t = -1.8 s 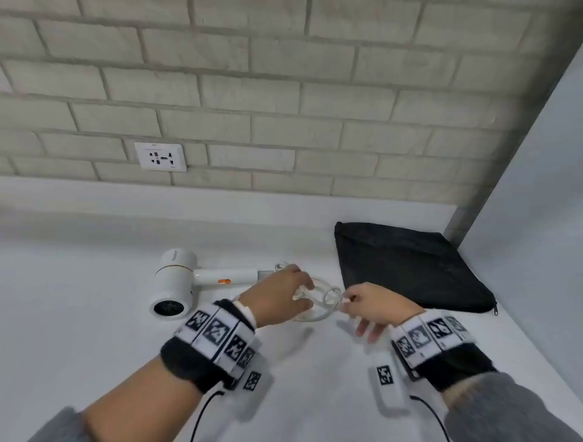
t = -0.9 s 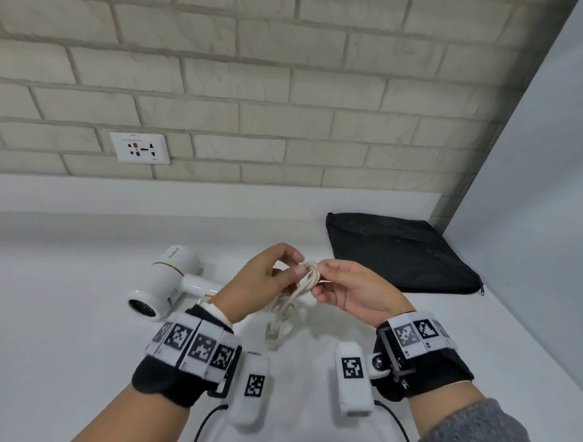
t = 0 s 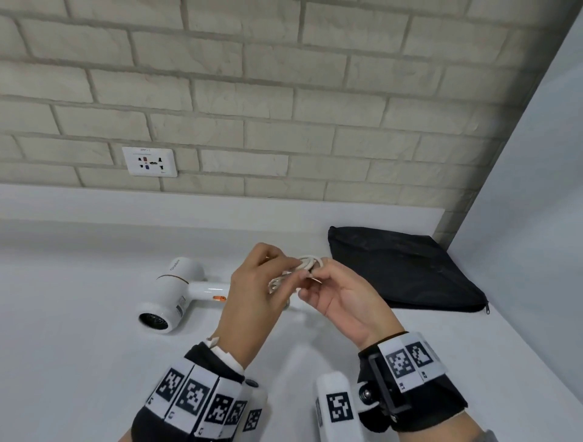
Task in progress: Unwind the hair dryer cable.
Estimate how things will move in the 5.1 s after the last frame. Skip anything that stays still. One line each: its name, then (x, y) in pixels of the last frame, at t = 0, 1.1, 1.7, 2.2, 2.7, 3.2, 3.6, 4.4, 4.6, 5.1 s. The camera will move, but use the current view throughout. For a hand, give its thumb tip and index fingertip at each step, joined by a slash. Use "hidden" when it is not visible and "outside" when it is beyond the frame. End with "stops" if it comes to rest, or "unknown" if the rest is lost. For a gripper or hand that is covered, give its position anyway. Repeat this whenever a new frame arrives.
white hair dryer: (178, 292) (177, 300) (181, 302) (183, 305) (167, 310) (171, 318) (170, 315) (170, 315) (170, 315) (159, 309)
white power cable with plug: (297, 272) (282, 322) (272, 346) (278, 342) (277, 310) (287, 312) (289, 312) (292, 307) (283, 305) (275, 306)
left hand: (307, 268)/(307, 264) (263, 255)/(266, 265) (285, 279)/(282, 259) (277, 274)/(288, 263) (250, 256)/(254, 244) (250, 256)/(255, 267) (245, 259)/(247, 275) (232, 246)/(239, 260) (236, 238)/(237, 252) (244, 226)/(246, 241)
right hand: (308, 271)/(309, 268) (312, 270)/(302, 275) (282, 303)/(281, 282) (284, 303)/(283, 279) (308, 282)/(306, 284) (357, 251)/(354, 241) (384, 238)/(344, 256) (362, 254)/(338, 257) (370, 240)/(341, 253) (319, 268)/(339, 233)

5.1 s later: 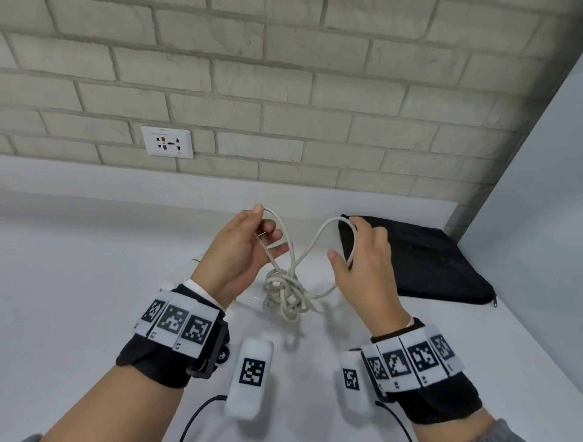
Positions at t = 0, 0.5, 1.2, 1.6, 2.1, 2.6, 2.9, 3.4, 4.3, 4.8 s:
white hair dryer: (182, 275) (191, 277) (196, 279) (194, 279) (183, 273) (183, 278) (177, 276) (159, 276) (169, 287) (155, 281)
white power cable with plug: (289, 283) (296, 284) (304, 290) (304, 285) (282, 259) (297, 300) (287, 274) (279, 278) (279, 285) (261, 282)
left hand: (262, 204)/(265, 218) (304, 241)/(306, 223) (298, 286)/(307, 283) (302, 274)/(290, 284) (265, 232)/(260, 254) (299, 257)/(284, 271) (277, 245)/(259, 260) (266, 241)/(249, 256) (262, 241)/(252, 256) (260, 235)/(253, 238)
right hand: (332, 249)/(354, 216) (290, 280)/(293, 271) (301, 278)/(302, 248) (303, 297)/(310, 260) (328, 282)/(346, 292) (302, 257)/(302, 261) (354, 243)/(341, 246) (333, 294)/(338, 261) (294, 276)/(304, 287) (328, 280)/(327, 265)

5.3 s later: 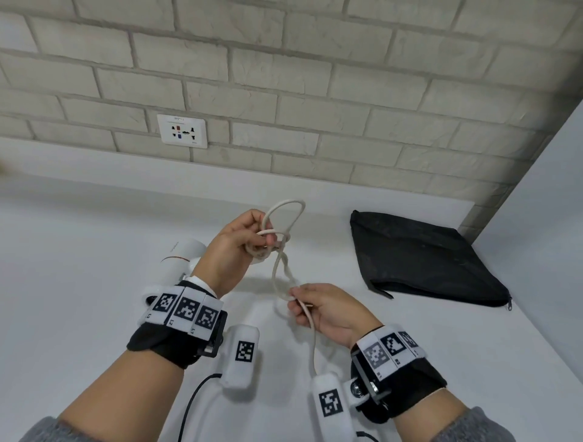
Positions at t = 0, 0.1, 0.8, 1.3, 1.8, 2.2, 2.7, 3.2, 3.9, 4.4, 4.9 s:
white hair dryer: (178, 267) (178, 267) (187, 272) (211, 274) (211, 274) (211, 274) (211, 274) (211, 274) (211, 274) (211, 274) (204, 281)
white power cable with plug: (281, 255) (292, 256) (287, 301) (305, 307) (300, 296) (311, 296) (313, 322) (321, 322) (311, 306) (310, 323) (310, 310)
left hand: (260, 247)/(268, 231) (257, 263)/(266, 251) (295, 246)/(299, 262) (305, 244)/(292, 269) (232, 216)/(243, 223) (251, 206)/(256, 254) (293, 228)/(310, 243) (306, 307)/(300, 308) (299, 280)/(313, 272) (308, 266)/(303, 272) (298, 257)/(291, 266)
right hand: (291, 289)/(288, 294) (308, 275)/(307, 280) (312, 273)/(317, 271) (320, 282)/(324, 278) (332, 283)/(328, 277) (338, 274)/(347, 276) (330, 291)/(329, 284) (357, 239)/(346, 232) (294, 303)/(317, 308) (323, 285)/(316, 281) (344, 258)/(333, 286)

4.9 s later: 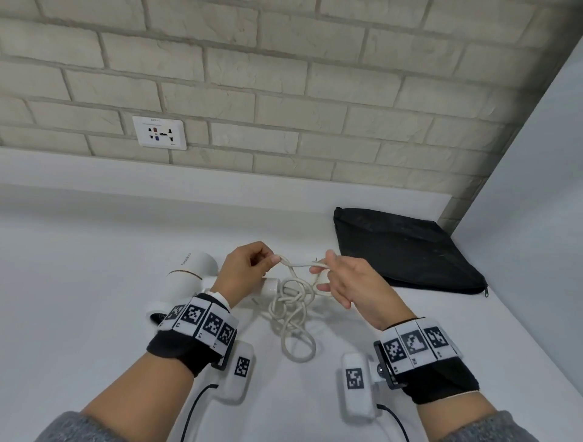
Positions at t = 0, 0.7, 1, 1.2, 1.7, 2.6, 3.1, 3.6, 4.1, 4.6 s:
white hair dryer: (183, 283) (165, 294) (165, 294) (165, 294) (165, 294) (165, 294) (169, 269) (171, 281) (164, 272) (213, 280)
white power cable with plug: (292, 306) (281, 301) (279, 316) (283, 322) (281, 321) (276, 311) (274, 281) (275, 296) (275, 281) (278, 267)
left hand: (279, 255)/(273, 264) (272, 254)/(275, 262) (275, 264)/(280, 271) (276, 267)/(282, 277) (278, 271)/(285, 281) (265, 305)/(276, 290) (270, 271)/(268, 252) (279, 272)/(272, 269) (249, 239)/(248, 257) (198, 189)/(208, 198)
right hand: (324, 254)/(314, 282) (325, 251)/(307, 225) (287, 271)/(265, 264) (287, 270)/(295, 270) (314, 238)/(319, 253) (346, 245)/(337, 231) (276, 250)/(272, 254) (279, 244)/(287, 264) (289, 251)/(288, 264) (302, 248)/(299, 263)

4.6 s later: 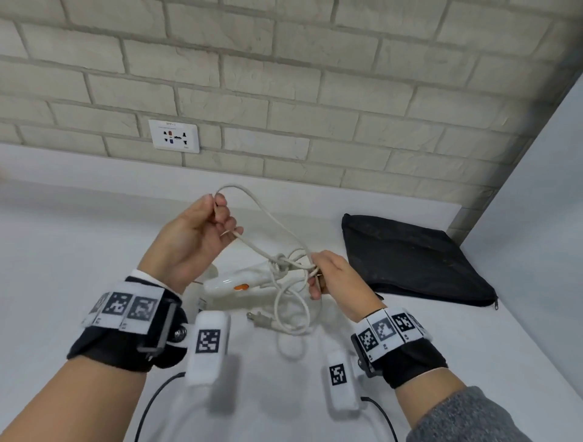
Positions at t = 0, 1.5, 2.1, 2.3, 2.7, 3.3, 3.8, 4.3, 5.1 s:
white hair dryer: (223, 283) (215, 285) (204, 276) (206, 279) (208, 262) (149, 250) (155, 252) (156, 252) (146, 248)
white power cable with plug: (288, 272) (314, 280) (307, 297) (304, 293) (315, 275) (315, 294) (328, 267) (337, 242) (308, 271)
left hand: (213, 192)/(224, 202) (229, 167)/(231, 190) (293, 265)/(286, 276) (299, 263)/(286, 278) (270, 258)/(265, 263) (227, 228)/(227, 236) (297, 242)/(299, 251) (323, 253)/(317, 264) (285, 225)/(301, 223)
right hand: (312, 253)/(309, 269) (334, 265)/(321, 275) (324, 249)/(327, 250) (326, 246)/(332, 251) (383, 246)/(386, 230) (393, 281)/(381, 286) (417, 187)/(405, 195) (486, 204)/(483, 198) (342, 225)/(325, 220)

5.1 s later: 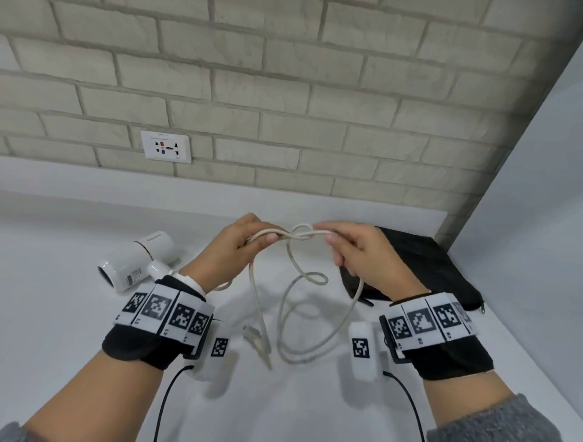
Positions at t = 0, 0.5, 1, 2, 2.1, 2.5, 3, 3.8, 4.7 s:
white hair dryer: (138, 260) (138, 260) (126, 253) (137, 261) (140, 264) (171, 279) (169, 282) (178, 269) (181, 269)
white power cable with plug: (297, 278) (281, 246) (263, 295) (267, 312) (266, 314) (275, 298) (272, 285) (276, 252) (278, 280)
left hand: (275, 233)/(290, 232) (213, 188)/(233, 199) (278, 198)/(289, 218) (255, 245)/(257, 248) (265, 249)/(261, 251) (281, 236)/(274, 250) (264, 221)/(264, 242) (236, 208)/(245, 225) (258, 202)/(259, 219)
right hand: (330, 232)/(313, 228) (403, 228)/(392, 230) (312, 232)/(312, 185) (263, 257)/(279, 270) (251, 264)/(271, 273) (281, 243)/(283, 253) (297, 225)/(286, 250) (380, 218)/(361, 242) (276, 261)/(267, 229)

